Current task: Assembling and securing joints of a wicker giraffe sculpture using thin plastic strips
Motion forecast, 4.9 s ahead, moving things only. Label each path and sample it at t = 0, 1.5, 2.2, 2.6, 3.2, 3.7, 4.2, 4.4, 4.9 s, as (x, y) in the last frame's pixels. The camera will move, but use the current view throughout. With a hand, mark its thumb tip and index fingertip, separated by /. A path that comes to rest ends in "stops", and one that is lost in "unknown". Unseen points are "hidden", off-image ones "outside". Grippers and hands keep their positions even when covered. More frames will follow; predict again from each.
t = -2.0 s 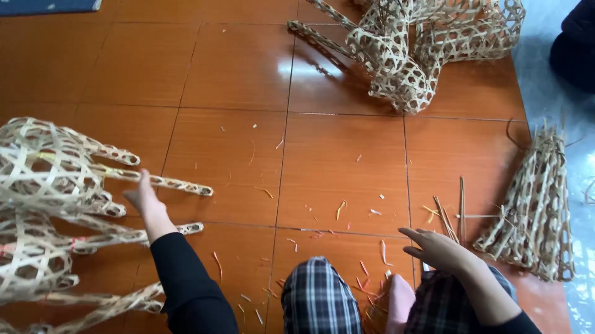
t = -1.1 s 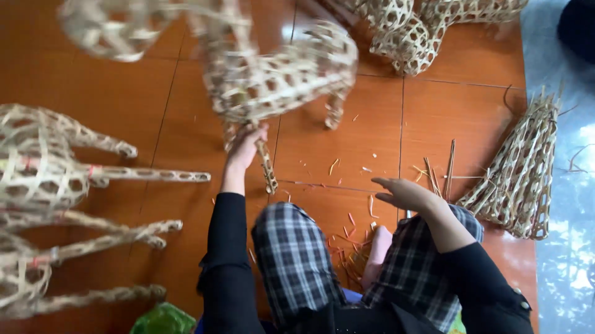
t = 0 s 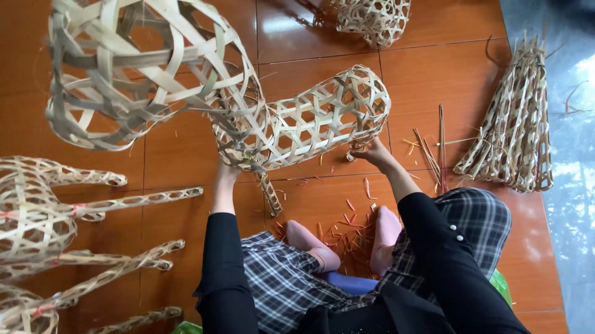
thin red strip: (433, 162) (464, 147) (372, 168) (354, 164) (385, 156) stops
left hand: (256, 153)/(238, 134) (307, 231)/(303, 215) (325, 160)/(329, 154) (302, 155)/(306, 147) (314, 184)/(319, 184) (329, 165)/(329, 166) (329, 168)/(333, 164) (328, 169)/(332, 165) (325, 175)/(333, 165)
right hand: (347, 155)/(362, 129) (467, 152)/(462, 150) (385, 173)/(381, 171) (370, 171)/(363, 168) (344, 160)/(344, 159) (349, 162)/(348, 162) (344, 164)/(343, 165) (341, 167)/(342, 167) (342, 169)/(341, 168)

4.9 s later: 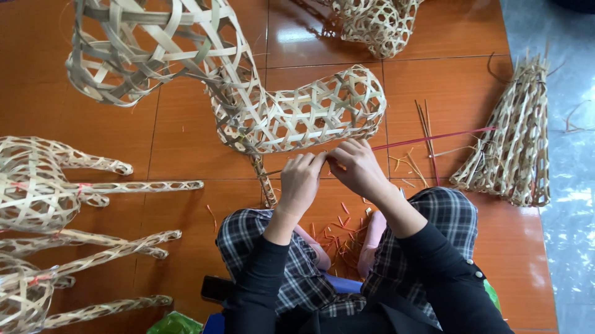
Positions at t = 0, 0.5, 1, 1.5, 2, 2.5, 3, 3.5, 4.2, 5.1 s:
thin red strip: (372, 148) (370, 154) (374, 150) (372, 153) (360, 148) (357, 157) (349, 159) (344, 167) (320, 184) (320, 196)
left hand: (316, 166)/(324, 156) (318, 169)/(323, 159) (325, 171)/(328, 175) (328, 165)/(329, 166) (296, 157)/(295, 150) (343, 163)/(345, 156) (334, 168)/(340, 158) (333, 175)/(335, 176) (313, 174)/(319, 175) (300, 174)/(307, 172)
right hand: (332, 160)/(330, 158) (331, 160)/(330, 161) (335, 165)/(338, 166) (333, 163)/(335, 164) (384, 145)/(384, 145) (354, 159)/(358, 158) (346, 160)/(352, 161) (342, 168)/(348, 169) (324, 196)/(322, 200) (325, 197)/(325, 199)

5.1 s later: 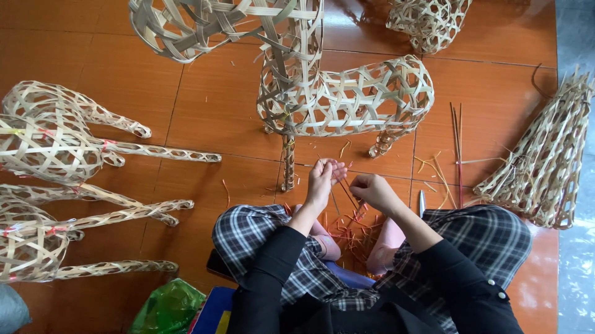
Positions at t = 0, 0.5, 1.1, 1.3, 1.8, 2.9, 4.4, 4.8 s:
woven wicker giraffe: (305, 93) (305, 93) (342, 86) (345, 86) (343, 88) (346, 89) (357, 97) (357, 93)
thin red strip: (346, 188) (363, 171) (339, 176) (338, 173) (333, 173) (334, 173) (339, 168) (341, 161)
left hand: (328, 163)/(335, 162) (277, 144)/(271, 145) (308, 122)/(320, 125) (310, 126)/(322, 125) (328, 144)/(321, 126) (331, 146)/(323, 137) (332, 143)/(332, 150) (336, 144)/(335, 147)
right hand: (351, 190)/(350, 192) (365, 178)/(361, 177) (348, 186)/(340, 181) (345, 181)/(336, 176) (340, 181)/(333, 178) (343, 179)/(334, 177) (343, 177)/(336, 173) (345, 170)/(342, 166)

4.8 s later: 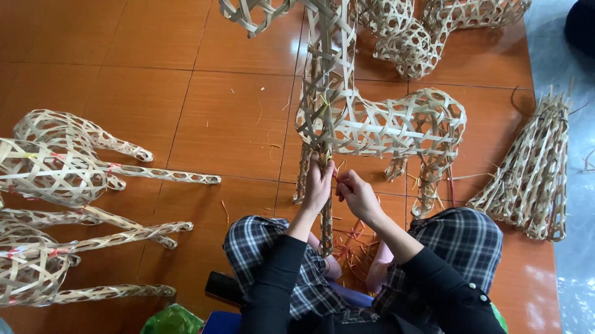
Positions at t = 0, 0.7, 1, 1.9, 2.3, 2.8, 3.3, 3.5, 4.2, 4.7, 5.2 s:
woven wicker giraffe: (348, 113) (347, 112) (347, 112) (352, 113) (351, 115) (353, 112) (354, 113) (359, 114) stops
left hand: (331, 160)/(329, 163) (328, 160)/(327, 158) (327, 161)/(327, 160) (333, 158)/(331, 155) (333, 158)/(331, 155) (334, 160)/(332, 156) (335, 161)/(332, 155) (337, 161)/(334, 158) (326, 157)/(336, 160) (329, 161)/(337, 154) (325, 160)/(334, 151)
right hand: (340, 185)/(337, 181) (342, 188)/(333, 179) (343, 190)/(333, 177) (342, 187)/(335, 179) (346, 189)/(337, 176) (346, 192)/(337, 177) (343, 196)/(336, 180) (341, 195)/(336, 187) (344, 189)/(339, 186) (347, 195)/(342, 190) (351, 196)/(346, 192)

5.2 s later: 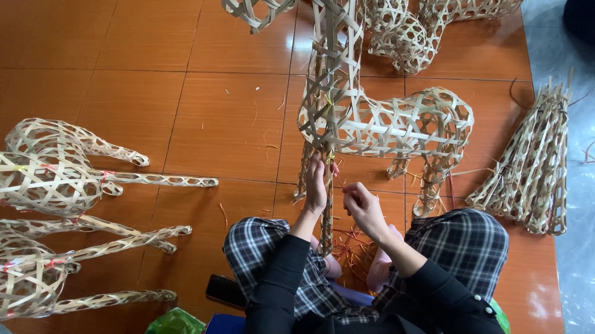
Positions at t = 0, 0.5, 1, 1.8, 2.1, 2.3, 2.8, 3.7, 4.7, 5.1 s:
woven wicker giraffe: (355, 113) (358, 113) (364, 115) (374, 119) (371, 117) (372, 116) (353, 111) (353, 111) (362, 116) (363, 117)
thin red strip: (338, 181) (341, 184) (343, 184) (346, 174) (344, 176) (345, 173) (343, 177) (339, 168) (346, 170) (345, 172)
left hand: (321, 161)/(330, 151) (337, 163)/(329, 151) (335, 164)/(330, 149) (336, 163)/(340, 155) (334, 161)/(336, 151) (337, 162)/(336, 149) (332, 166)/(329, 155) (329, 145)/(315, 136) (326, 145)/(314, 130) (337, 143)/(327, 126)
right hand: (348, 197)/(343, 193) (348, 198)/(343, 194) (348, 197)/(343, 193) (347, 187)/(345, 180) (346, 199)/(345, 195) (347, 196)/(344, 193) (348, 196)/(347, 193) (350, 193)/(350, 192) (351, 185)/(352, 181) (350, 186)/(351, 182)

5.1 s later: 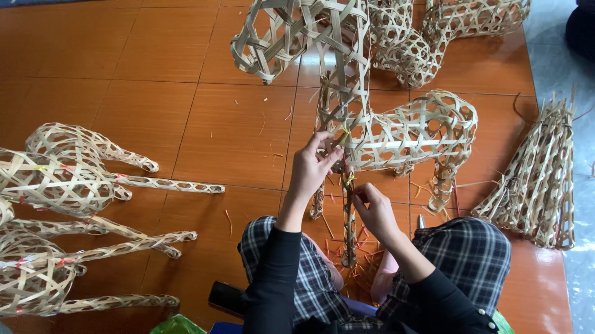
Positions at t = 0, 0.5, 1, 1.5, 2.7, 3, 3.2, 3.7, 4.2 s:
woven wicker giraffe: (367, 128) (367, 128) (369, 130) (375, 133) (364, 123) (353, 113) stops
thin red strip: (349, 180) (348, 179) (348, 181) (351, 181) (347, 177) (341, 173) (335, 158) stops
thin split strip: (327, 226) (327, 226) (327, 226) (327, 226) (327, 226) (327, 226) (327, 226) (327, 226) (319, 215)
left hand: (342, 152)/(332, 136) (339, 146)/(337, 134) (340, 146)/(341, 142) (347, 154)/(341, 142) (345, 150)/(339, 133) (339, 148)/(338, 133) (331, 147)/(332, 129) (285, 164)/(283, 149) (289, 164)/(293, 155)
right hand: (354, 195)/(355, 191) (354, 197)/(355, 191) (353, 201)/(355, 195) (354, 195)/(359, 193) (341, 193)/(348, 173) (334, 183)/(341, 162) (326, 199)/(334, 188) (323, 241)/(334, 235) (330, 240)/(333, 238)

